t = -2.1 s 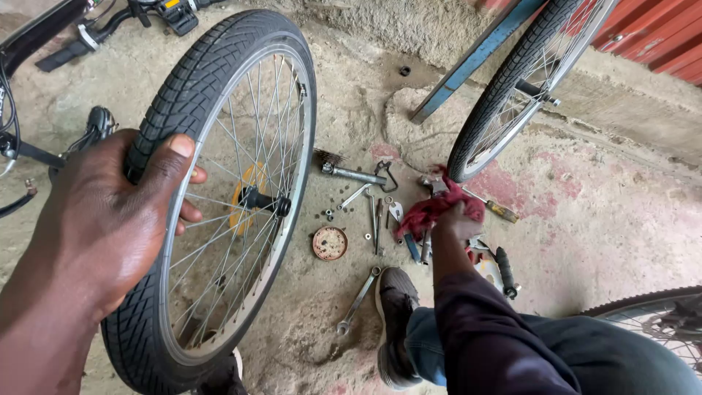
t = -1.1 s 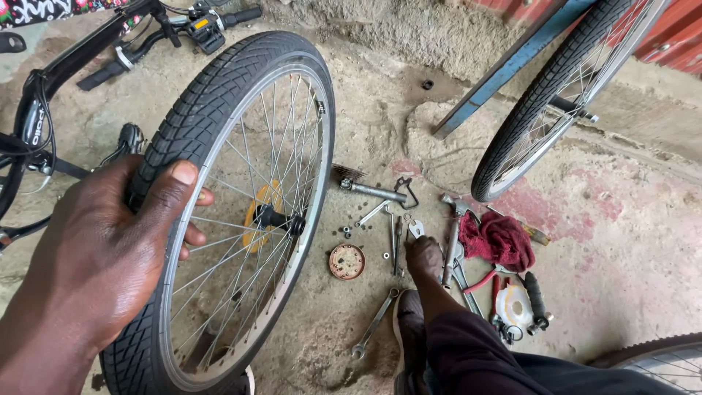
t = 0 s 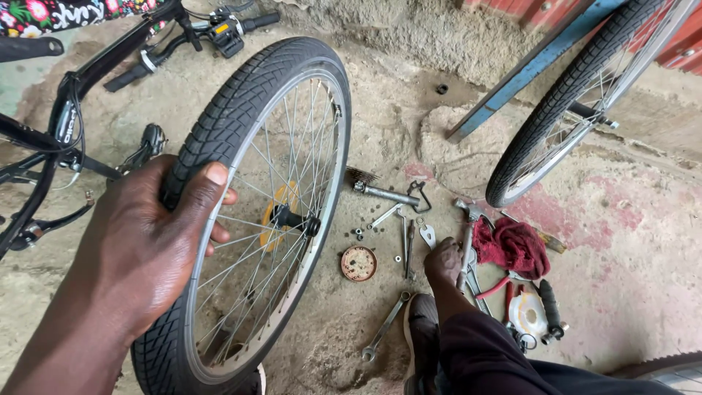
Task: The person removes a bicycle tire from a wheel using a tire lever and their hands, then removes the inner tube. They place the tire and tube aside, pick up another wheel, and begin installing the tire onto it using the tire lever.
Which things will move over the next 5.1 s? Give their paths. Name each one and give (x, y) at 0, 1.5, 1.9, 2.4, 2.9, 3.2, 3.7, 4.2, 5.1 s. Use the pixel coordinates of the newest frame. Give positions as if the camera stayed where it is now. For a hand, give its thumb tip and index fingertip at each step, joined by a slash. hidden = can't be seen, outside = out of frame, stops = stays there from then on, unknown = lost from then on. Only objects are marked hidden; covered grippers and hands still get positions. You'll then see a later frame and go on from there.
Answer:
bicycle wheel with black tire and yellow hub disc: (263, 217) (260, 269) (254, 274) (267, 261) (267, 186) (261, 195) (271, 179) (268, 184) (265, 184)
flat wrench with blue handle: (431, 241) (373, 209) (301, 233) (314, 199) (342, 186) (321, 197) (299, 205) stops
left hand: (218, 179)/(219, 190) (215, 186)/(224, 203) (211, 178)/(221, 195) (227, 180)/(219, 192) (233, 187)/(225, 186) (208, 160)/(218, 200) (205, 161)/(207, 194) (203, 165)/(201, 204) (201, 165)/(205, 202)
right hand: (439, 246)/(444, 250) (376, 144)/(353, 150) (294, 182)/(258, 204) (258, 182)/(256, 188) (292, 175)/(282, 174) (272, 179)/(266, 180) (260, 188)/(250, 190) (256, 190)/(245, 191) (256, 186)/(243, 189)

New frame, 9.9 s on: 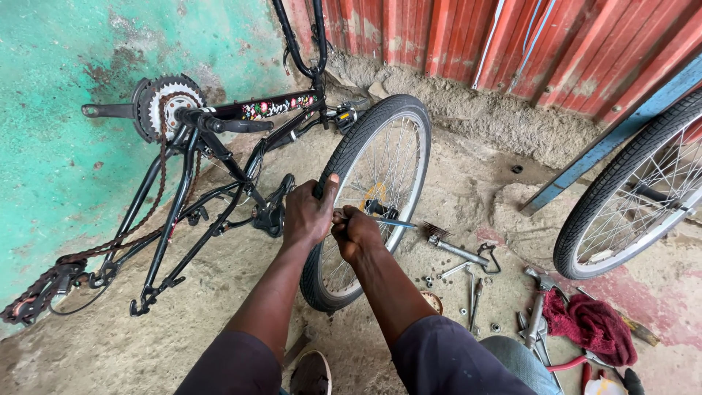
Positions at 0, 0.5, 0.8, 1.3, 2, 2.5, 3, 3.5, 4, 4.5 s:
bicycle wheel with black tire and yellow hub disc: (367, 200) (366, 200) (368, 200) (365, 199) (364, 202) (365, 202) (368, 202) (383, 199) (383, 192) (395, 179)
flat wrench with blue handle: (383, 221) (384, 220) (383, 219) (381, 218) (382, 220) (383, 220) (386, 220) (408, 220) (406, 210) (425, 195)
left hand: (334, 176)/(323, 208) (332, 176)/(322, 208) (333, 177)/(323, 209) (304, 170)/(323, 205) (308, 175)/(323, 203) (312, 175)/(327, 194) (316, 177)/(329, 190) (340, 176)/(354, 198) (342, 162)/(355, 179) (368, 133)/(376, 158)
right hand: (349, 209)/(347, 209) (347, 208)/(345, 209) (346, 207)/(345, 210) (345, 208)/(343, 210) (346, 210)/(343, 212) (348, 211)/(345, 213) (351, 211)/(348, 213) (370, 210)/(368, 210) (372, 197)/(370, 198) (390, 179)/(389, 178)

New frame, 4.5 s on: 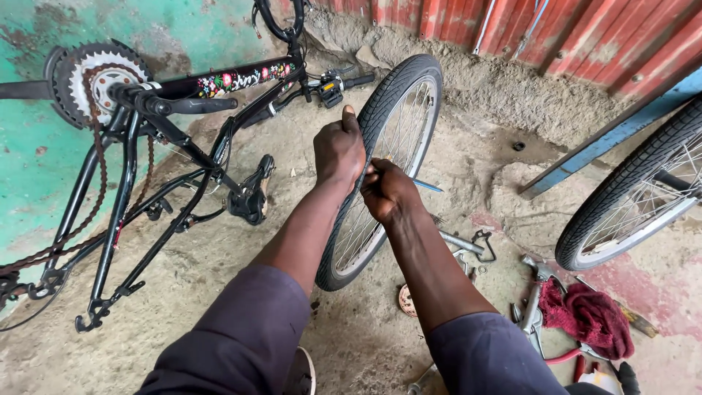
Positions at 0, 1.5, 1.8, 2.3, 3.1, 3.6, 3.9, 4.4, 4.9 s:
bicycle wheel with black tire and yellow hub disc: (382, 165) (356, 195) (374, 189) (366, 193) (337, 201) (331, 205) (327, 210) stops
flat wrench with blue handle: (417, 182) (453, 134) (449, 139) (427, 141) (386, 167) (375, 160) (362, 168) (347, 180) (327, 208)
left hand: (348, 110)/(360, 138) (347, 191)/(322, 173) (357, 176)/(343, 166) (348, 180)/(336, 180) (326, 185)/(309, 188) (308, 165)/(295, 171) (302, 168)/(288, 167) (299, 172)/(284, 180) (296, 168)/(297, 191)
right hand: (377, 163)/(376, 162) (426, 143)/(403, 149) (427, 145)/(422, 140) (417, 116)/(413, 132) (389, 154)/(378, 156) (382, 147)/(422, 148) (361, 145)/(384, 142) (340, 179)/(368, 189) (332, 200)/(331, 245)

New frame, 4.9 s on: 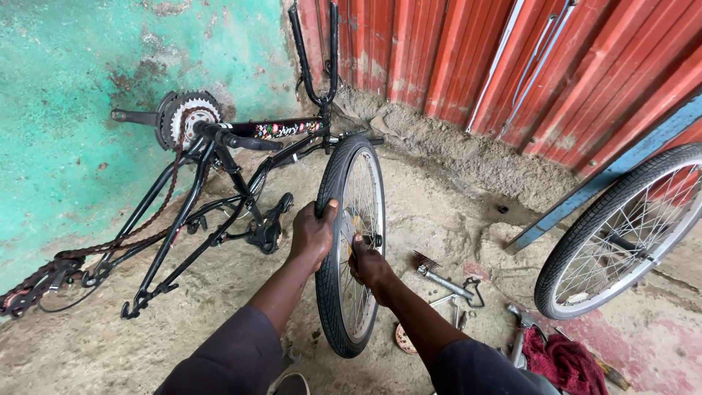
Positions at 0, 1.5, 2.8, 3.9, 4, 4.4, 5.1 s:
bicycle wheel with black tire and yellow hub disc: (351, 244) (356, 253) (383, 257) (362, 256) (364, 256) (362, 251) (374, 259)
flat wrench with blue handle: (353, 239) (395, 197) hidden (408, 247) (430, 241) hidden hidden
left hand: (334, 204)/(331, 223) (354, 228)/(351, 240) (398, 240)/(394, 245) (368, 234)/(366, 238) (367, 231)/(364, 236) (373, 232)/(371, 233) (396, 242)/(386, 257)
right hand: (358, 233)/(353, 271) (401, 216)/(401, 198) (408, 166)/(411, 177) (412, 257)/(422, 259) (431, 249)/(437, 258) (418, 303)/(427, 318) (392, 179)/(392, 204)

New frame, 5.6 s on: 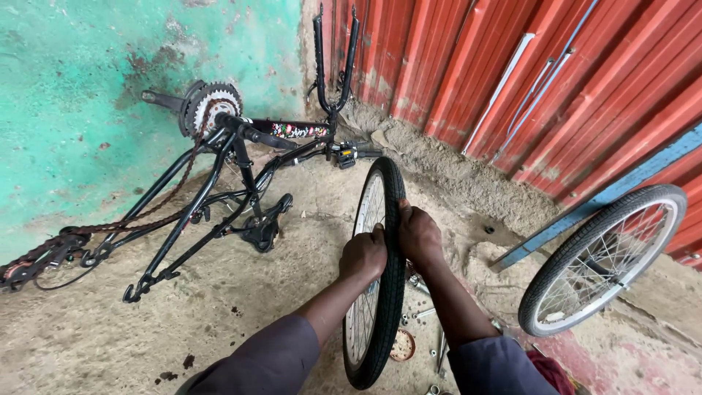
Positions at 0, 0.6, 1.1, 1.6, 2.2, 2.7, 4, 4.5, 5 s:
bicycle wheel with black tire and yellow hub disc: (375, 272) (381, 269) (376, 274) (335, 262) (367, 286) (378, 256) (354, 251) (340, 260) (344, 287)
left hand: (380, 226)/(378, 255) (386, 225)/(392, 230) (369, 213)/(375, 238) (309, 200)/(316, 220) (342, 217)/(352, 259) (356, 223)/(366, 257) (384, 223)/(387, 244) (331, 189)/(343, 215) (293, 182)/(308, 201)
right hand: (399, 202)/(397, 227) (407, 200)/(398, 227) (407, 209)/(397, 234) (345, 348)/(335, 344) (383, 220)/(372, 224) (405, 172)/(376, 193) (378, 205)/(415, 193) (376, 295)/(384, 268) (386, 270)/(372, 280)

